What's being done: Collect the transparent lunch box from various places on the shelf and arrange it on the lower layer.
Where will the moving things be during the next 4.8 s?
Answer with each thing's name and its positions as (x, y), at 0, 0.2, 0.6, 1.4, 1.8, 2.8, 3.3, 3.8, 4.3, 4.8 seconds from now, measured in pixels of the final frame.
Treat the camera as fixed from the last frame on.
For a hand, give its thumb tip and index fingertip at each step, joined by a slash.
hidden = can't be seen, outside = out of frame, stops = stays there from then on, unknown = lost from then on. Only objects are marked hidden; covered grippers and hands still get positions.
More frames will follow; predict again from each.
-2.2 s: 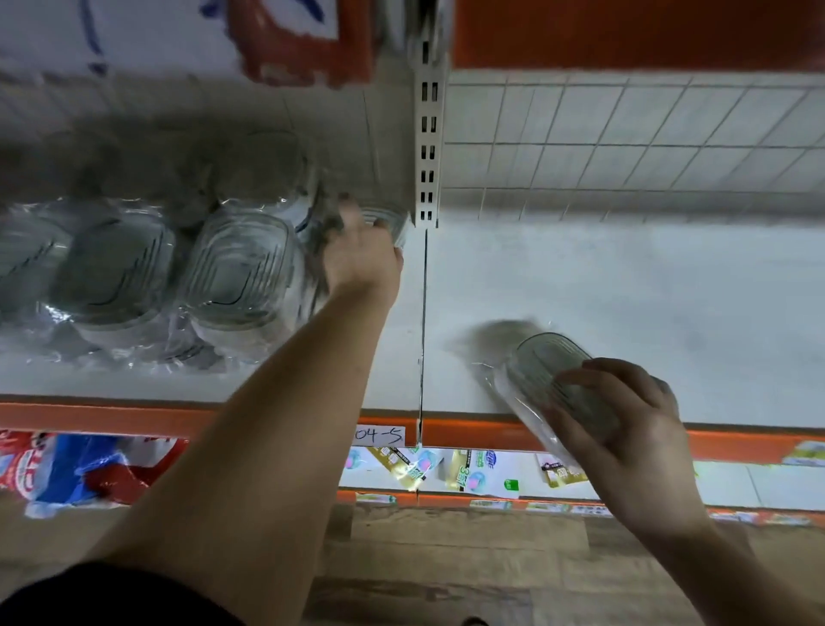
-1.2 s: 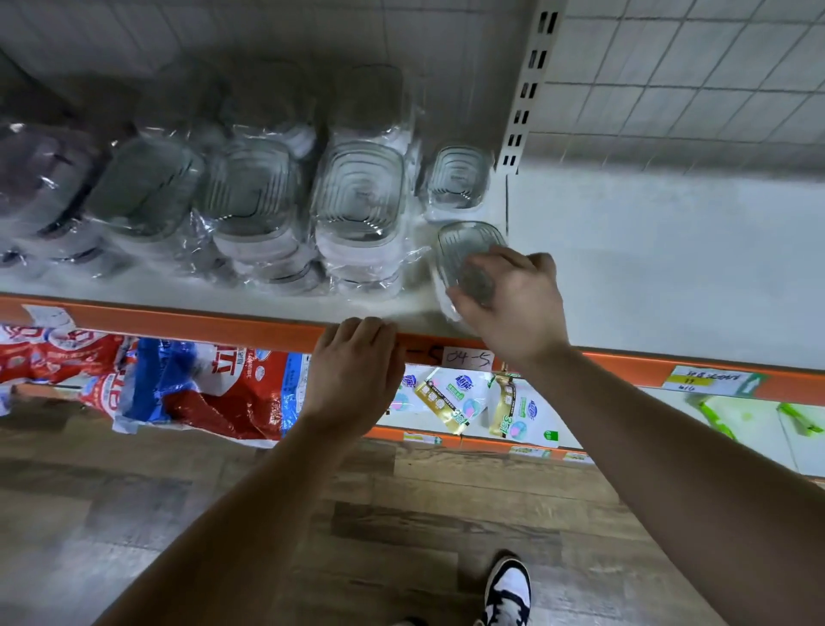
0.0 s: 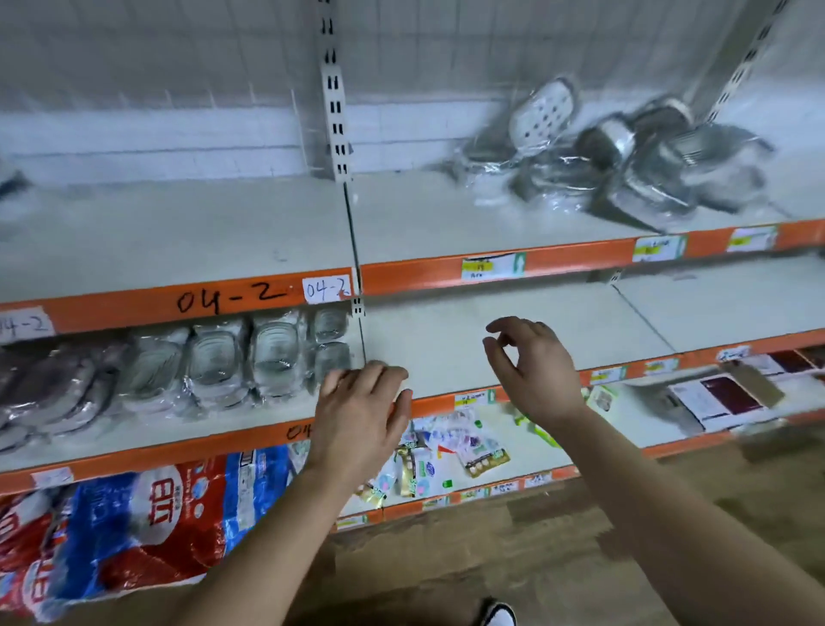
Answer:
clear green-lidded box: (651, 194) (651, 194) (651, 194) (654, 191) (675, 167) (528, 205) (485, 316) (442, 377) (367, 344) (325, 313)
clear green-lidded box: (562, 178) (562, 178) (562, 178) (562, 178) (568, 188) (426, 240) (382, 340) (366, 412) (340, 412) (332, 411)
left hand: (401, 386)/(397, 379) (466, 325)/(459, 317) (554, 233)/(542, 232) (563, 192)/(552, 175) (594, 190)/(557, 183) (444, 250)/(414, 229) (393, 359)/(366, 326) (377, 427)/(351, 409) (352, 425)/(327, 406) (347, 426)/(326, 411)
right hand: (490, 339)/(489, 331) (567, 291)/(562, 288) (671, 214)/(666, 203) (653, 213)/(664, 189) (675, 185)/(683, 170) (524, 221)/(538, 199) (479, 343)/(499, 312) (441, 396)/(455, 376) (365, 350)/(377, 336) (315, 302)/(332, 296)

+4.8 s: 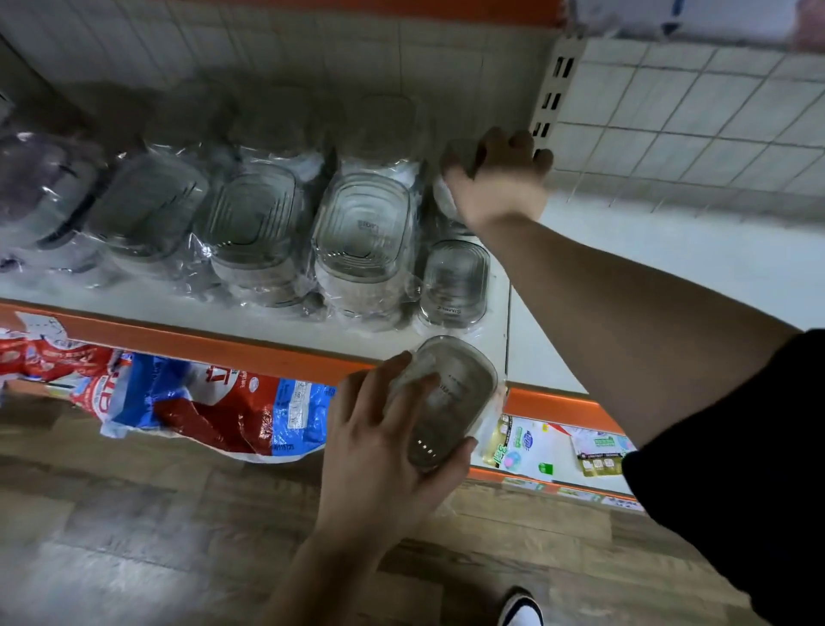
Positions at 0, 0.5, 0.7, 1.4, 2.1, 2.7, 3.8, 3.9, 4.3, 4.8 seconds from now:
clear green-lidded box: (445, 400) (486, 353) (494, 306) (477, 252) (466, 268) stops
left hand: (465, 438)/(430, 383) (499, 391)/(459, 340) (515, 348)/(476, 306) (519, 271)/(458, 254) (725, 442)/(634, 420) unknown
right hand: (456, 153)/(488, 149) (554, 274)/(555, 246) (583, 360)/(580, 335) (592, 372)/(582, 349) outside unknown

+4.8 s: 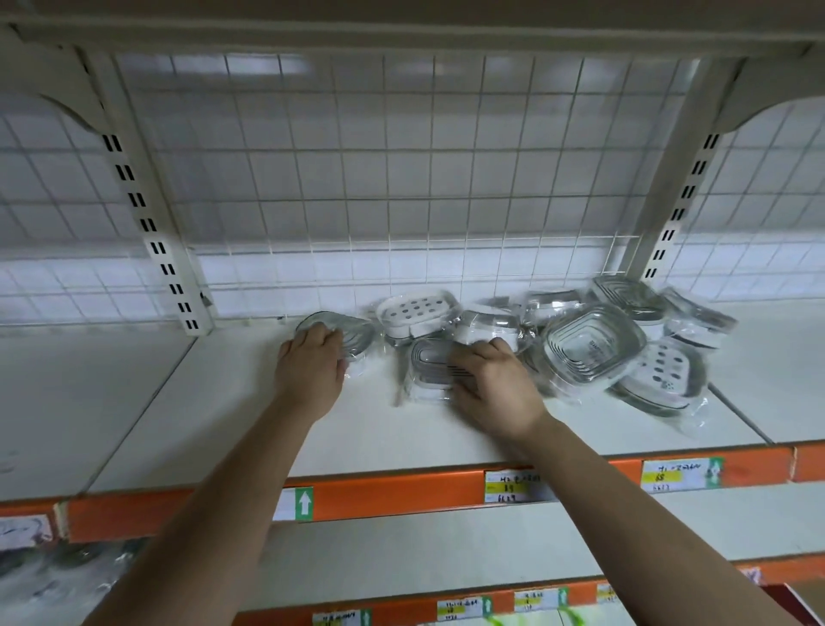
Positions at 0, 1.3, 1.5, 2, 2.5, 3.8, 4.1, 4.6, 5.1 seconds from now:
clear green-lidded box: (338, 338) (274, 414) (233, 459) outside (140, 625) (187, 467) stops
clear purple-lidded box: (441, 369) (424, 405) (432, 417) outside outside (291, 555) (314, 512) (306, 474) (299, 485)
left hand: (340, 364)/(334, 337) (271, 449)/(281, 393) (226, 513)/(233, 451) outside outside/(139, 617) (254, 550)/(260, 539) (269, 581)/(269, 578) (272, 582)/(268, 577) (265, 597)/(266, 584)
right hand: (461, 391)/(454, 370) (423, 454)/(435, 406) (422, 466)/(437, 421) outside outside (296, 584)/(315, 546) (315, 532)/(333, 506) (299, 480)/(322, 470) (316, 547)/(329, 529)

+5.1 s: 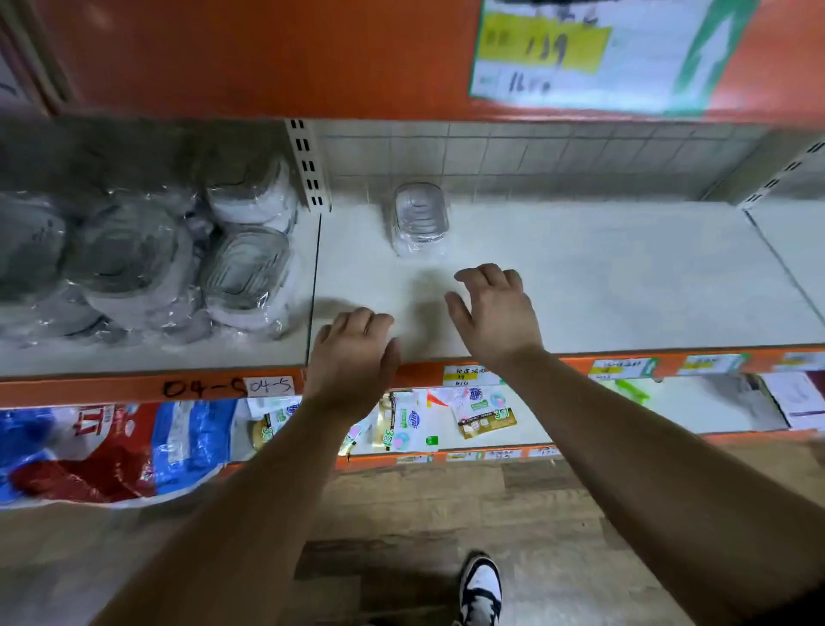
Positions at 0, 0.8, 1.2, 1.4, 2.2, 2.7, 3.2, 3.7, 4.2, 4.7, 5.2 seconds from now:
clear green-lidded box: outside outside outside outside outside outside outside outside (789, 265) (344, 343) (222, 256)
clear purple-lidded box: outside outside outside outside outside outside outside outside hidden (68, 447) (144, 426)
right hand: (452, 294)/(461, 278) outside outside outside outside outside outside unknown

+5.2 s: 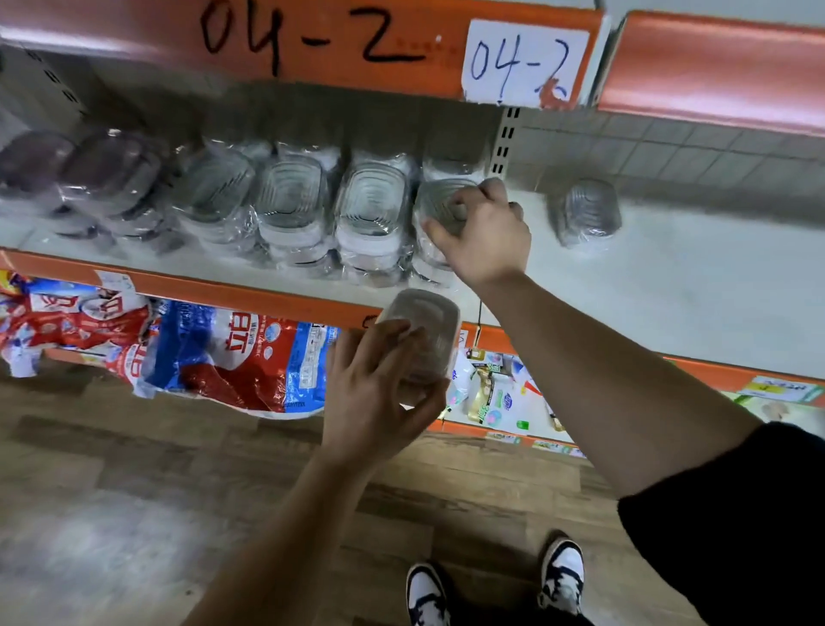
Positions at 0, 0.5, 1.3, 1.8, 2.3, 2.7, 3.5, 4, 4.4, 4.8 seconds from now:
clear purple-lidded box: (419, 338) (473, 360) (660, 294) (685, 223) (670, 224) stops
left hand: (440, 374)/(419, 337) (492, 397)/(468, 361) (677, 320)/(648, 292) (709, 231)/(675, 217) (715, 286)/(679, 263) (802, 353)/(754, 340) outside outside outside outside
right hand: (424, 216)/(457, 202) (498, 217)/(493, 212) (708, 344)/(701, 326) (711, 342)/(707, 327) (734, 355)/(718, 332) outside outside outside outside outside

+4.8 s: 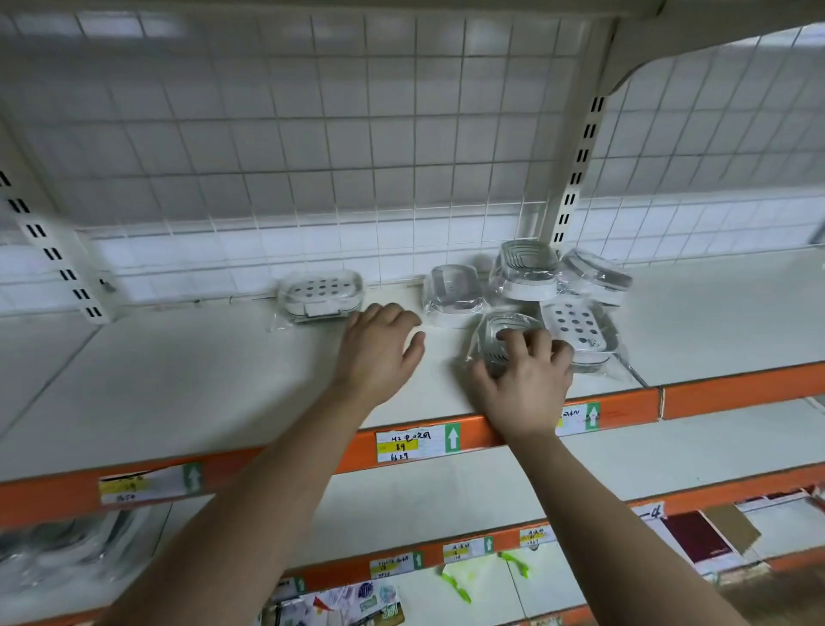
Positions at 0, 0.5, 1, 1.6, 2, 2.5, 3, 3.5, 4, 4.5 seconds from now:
clear green-lidded box: (507, 341) (501, 340) (497, 340) (367, 415) (290, 541) outside (339, 577) (329, 558) (187, 523) (177, 477)
clear purple-lidded box: (454, 290) (438, 289) (390, 317) (272, 402) (164, 535) (196, 614) (253, 516) (258, 509) (255, 506) (252, 503)
left hand: (416, 334)/(411, 332) (455, 306)/(435, 297) (411, 338)/(380, 319) (278, 434)/(277, 397) (156, 617)/(167, 527) outside/(197, 609) (269, 532)/(253, 516) (254, 523)/(256, 506) (149, 598)/(148, 600) (130, 603)/(136, 596)
right hand: (482, 359)/(504, 346) (467, 354)/(495, 347) (471, 355)/(491, 347) (346, 416)/(362, 388) (261, 585)/(300, 530) outside/(328, 620) (329, 596)/(350, 571) (320, 574)/(340, 550) (180, 537)/(202, 513) (165, 487)/(189, 471)

